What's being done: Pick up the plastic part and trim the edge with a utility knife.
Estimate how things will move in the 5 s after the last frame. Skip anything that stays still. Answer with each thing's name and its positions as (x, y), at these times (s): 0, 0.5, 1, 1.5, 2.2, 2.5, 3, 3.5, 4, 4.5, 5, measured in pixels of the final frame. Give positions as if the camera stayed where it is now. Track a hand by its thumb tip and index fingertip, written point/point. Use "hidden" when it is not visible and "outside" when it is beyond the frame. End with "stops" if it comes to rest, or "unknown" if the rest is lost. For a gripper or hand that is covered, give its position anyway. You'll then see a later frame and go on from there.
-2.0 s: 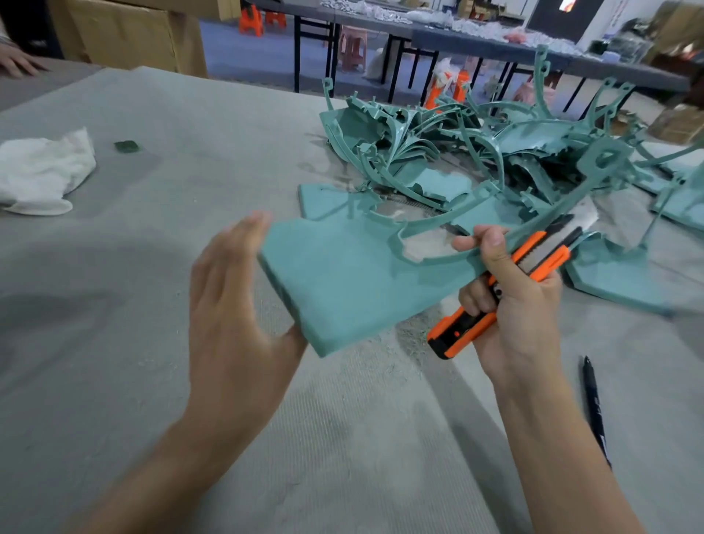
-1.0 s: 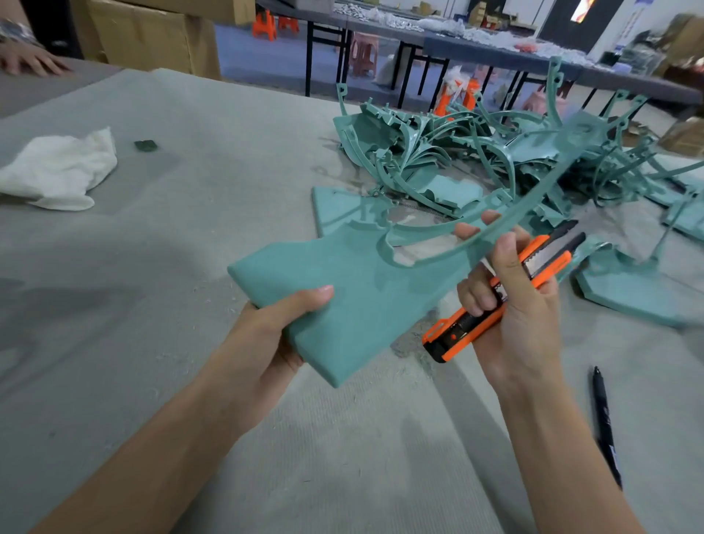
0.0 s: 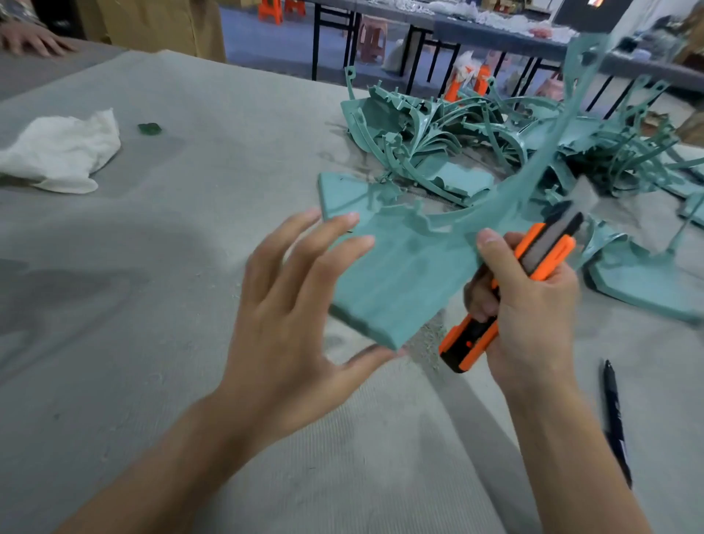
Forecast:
teal plastic part with long curved arm: (412, 262) (337, 216) (327, 223) (338, 228) (342, 232) (342, 231) (348, 237) (353, 238) (354, 236) (361, 241) (359, 241)
orange and black utility knife: (515, 281) (383, 300) (372, 309) (396, 292) (391, 300) (378, 301) (380, 292) (390, 288) (387, 306) (413, 279) (408, 289)
left hand: (399, 330)/(365, 254) (306, 281)/(313, 241) (302, 299)/(316, 241) (312, 301)/(322, 250) (318, 288)/(328, 253) (323, 282)/(331, 272) (335, 281)/(336, 296) (336, 282)/(332, 301) (327, 290)/(338, 277) (329, 305)/(340, 256) (322, 308)/(338, 257)
right hand: (479, 234)/(502, 262) (368, 292)/(349, 308) (344, 301)/(352, 322) (374, 276)/(385, 314) (370, 279)/(383, 321) (358, 285)/(364, 321) (364, 275)/(365, 314) (372, 269)/(371, 311) (369, 284)/(379, 323) (393, 256)/(399, 305) (386, 269)/(397, 317)

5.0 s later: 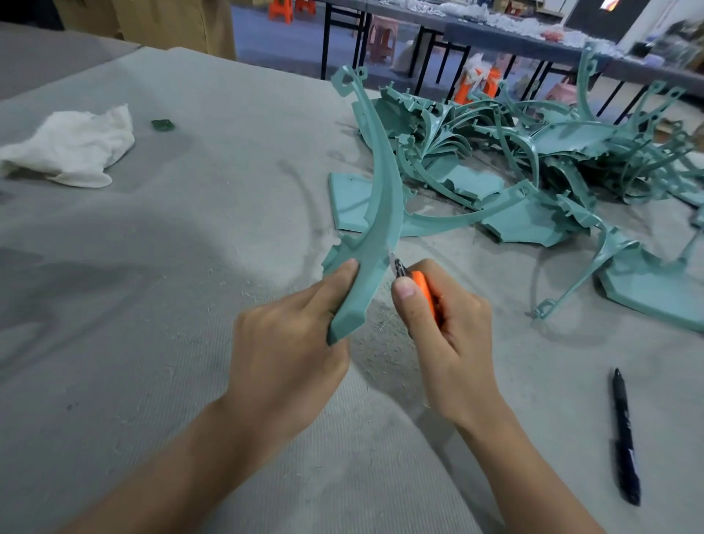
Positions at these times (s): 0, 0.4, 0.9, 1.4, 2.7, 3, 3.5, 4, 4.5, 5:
teal plastic part with long curved arm: (372, 244) (391, 257) (405, 264) (399, 262) (375, 251) (362, 244) (367, 242) (366, 242) (366, 243) (373, 250)
orange and black utility knife: (421, 294) (481, 266) (470, 310) (449, 318) (440, 282) (399, 313) (406, 304) (411, 290) (430, 321) (441, 322)
left hand: (334, 310)/(351, 260) (331, 315)/(364, 272) (352, 304)/(376, 271) (375, 314)/(383, 275) (340, 283)/(341, 268) (336, 268)/(333, 260) (344, 271)/(337, 260) (341, 268)/(337, 260) (332, 273)/(335, 257) (339, 279)/(342, 263)
right hand: (400, 274)/(409, 321) (465, 241)/(453, 287) (434, 273)/(457, 305) (404, 272)/(427, 316) (414, 260)/(428, 300) (365, 293)/(391, 326) (377, 279)/(402, 321) (381, 266)/(405, 309) (427, 262)/(402, 310) (433, 249)/(410, 316)

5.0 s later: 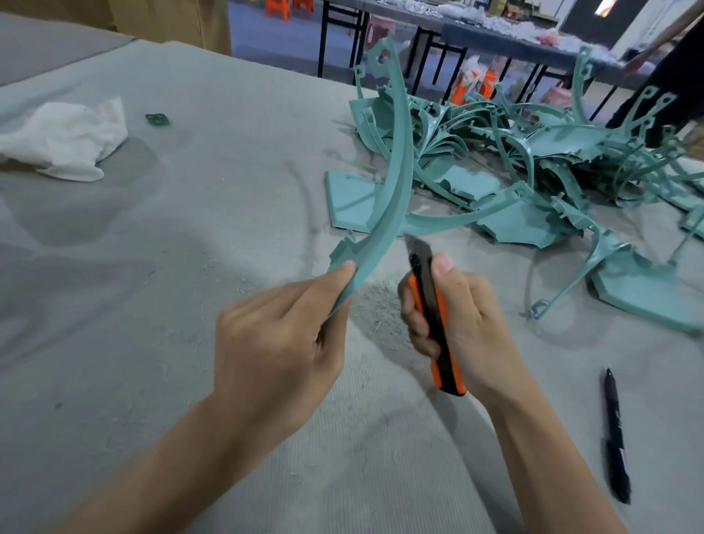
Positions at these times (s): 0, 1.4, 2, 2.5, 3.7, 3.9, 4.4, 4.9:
teal plastic part with long curved arm: (368, 248) (366, 270) (375, 264) (374, 250) (377, 346) (362, 339) (352, 330) (352, 332)
orange and black utility knife: (436, 322) (403, 295) (415, 296) (400, 333) (480, 310) (443, 319) (453, 286) (440, 306)
left hand: (333, 277)/(337, 260) (356, 273)/(365, 252) (358, 274)/(354, 257) (338, 274)/(342, 258) (369, 273)/(361, 256) (369, 276)/(352, 318) (361, 278)/(324, 318) (367, 277)/(329, 332)
right hand: (429, 247)/(405, 314) (388, 271)/(392, 313) (403, 270)/(405, 316) (399, 270)/(387, 340) (434, 273)/(421, 287) (401, 278)/(392, 294) (442, 266)/(420, 298) (415, 281)/(420, 321)

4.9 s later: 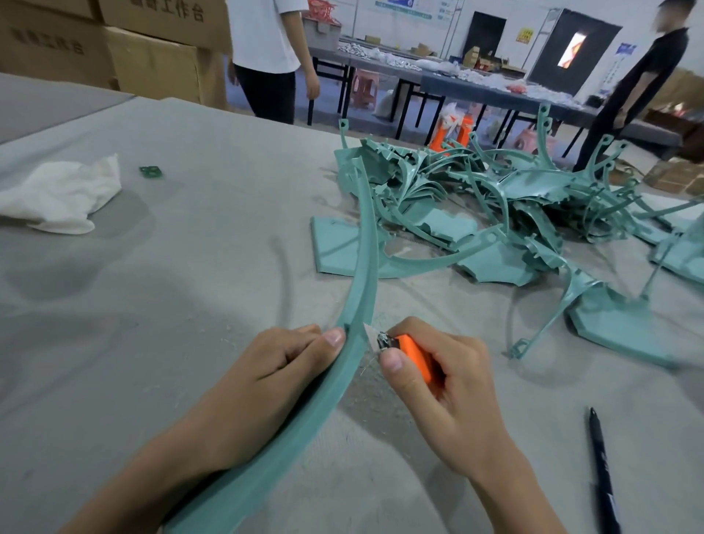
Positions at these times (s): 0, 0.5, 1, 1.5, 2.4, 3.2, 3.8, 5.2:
teal plastic part with long curved arm: (330, 385) (333, 387) (324, 385) (329, 388) (338, 392) (347, 412) (360, 439) (340, 411)
orange and black utility knife: (414, 357) (410, 356) (396, 375) (399, 367) (409, 352) (430, 341) (456, 325) (433, 331)
left hand: (343, 332)/(308, 384) (345, 326)/(319, 399) (337, 317)/(310, 388) (336, 317)/(315, 389) (344, 327)/(322, 398) (361, 351)/(332, 405) (376, 382)/(349, 446) (361, 354)/(319, 413)
right hand: (387, 335)/(397, 370) (383, 333)/(401, 372) (368, 355)/(382, 389) (372, 340)/(392, 382) (380, 328)/(405, 373) (402, 319)/(411, 360) (437, 298)/(435, 342) (407, 309)/(418, 354)

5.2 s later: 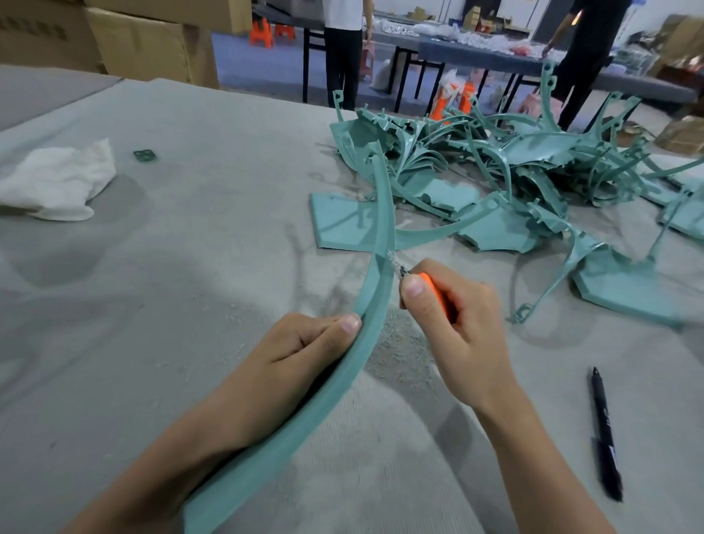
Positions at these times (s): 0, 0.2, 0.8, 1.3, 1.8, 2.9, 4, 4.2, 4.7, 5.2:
teal plastic part with long curved arm: (343, 374) (345, 374) (393, 427) (290, 331) (297, 339) (311, 354) (333, 332) (348, 298) (382, 280) (395, 262)
orange and black utility knife: (433, 295) (433, 292) (509, 294) (356, 337) (332, 330) (355, 318) (437, 329) (449, 323) (467, 315) (482, 315)
left hand: (361, 318)/(323, 378) (364, 325)/(326, 382) (404, 379)/(341, 415) (271, 247)/(266, 318) (270, 257)/(294, 326) (300, 271)/(309, 343) (273, 233)/(294, 256) (236, 235)/(322, 283) (335, 315)/(354, 301) (282, 287)/(260, 188)
right hand: (406, 273)/(419, 318) (409, 267)/(421, 312) (521, 218)/(480, 272) (332, 317)/(351, 361) (310, 321)/(328, 366) (336, 301)/(356, 349) (376, 296)/(402, 314) (414, 276)/(415, 297) (442, 256)/(427, 274) (450, 267)/(437, 265)

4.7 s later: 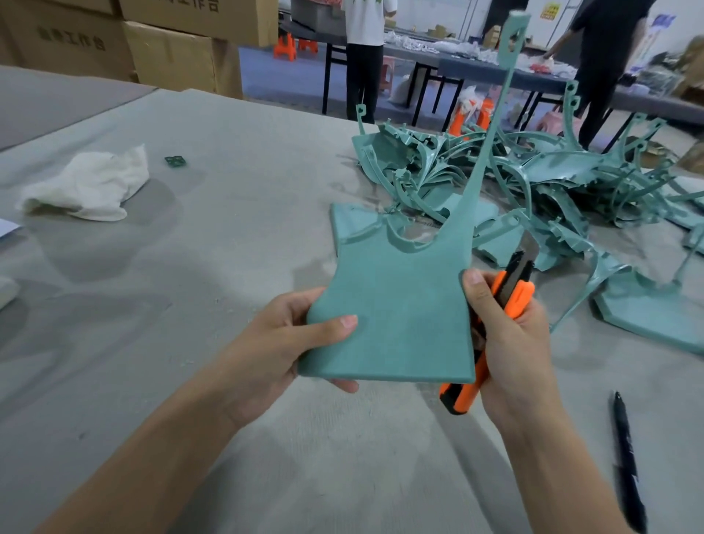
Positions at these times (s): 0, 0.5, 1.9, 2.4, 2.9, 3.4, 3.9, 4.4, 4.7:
teal plastic part with long curved arm: (405, 292) (419, 275) (343, 224) (351, 197) (358, 171) (365, 146) (377, 149) (374, 142) (380, 152)
orange and black utility knife: (489, 330) (504, 331) (389, 307) (396, 273) (403, 240) (409, 208) (423, 200) (413, 197) (421, 198)
left hand: (358, 324)/(377, 311) (309, 294)/(296, 199) (339, 293)/(346, 286) unknown
right hand: (466, 271)/(449, 288) (474, 282)/(460, 280) (373, 308)/(369, 279) unknown

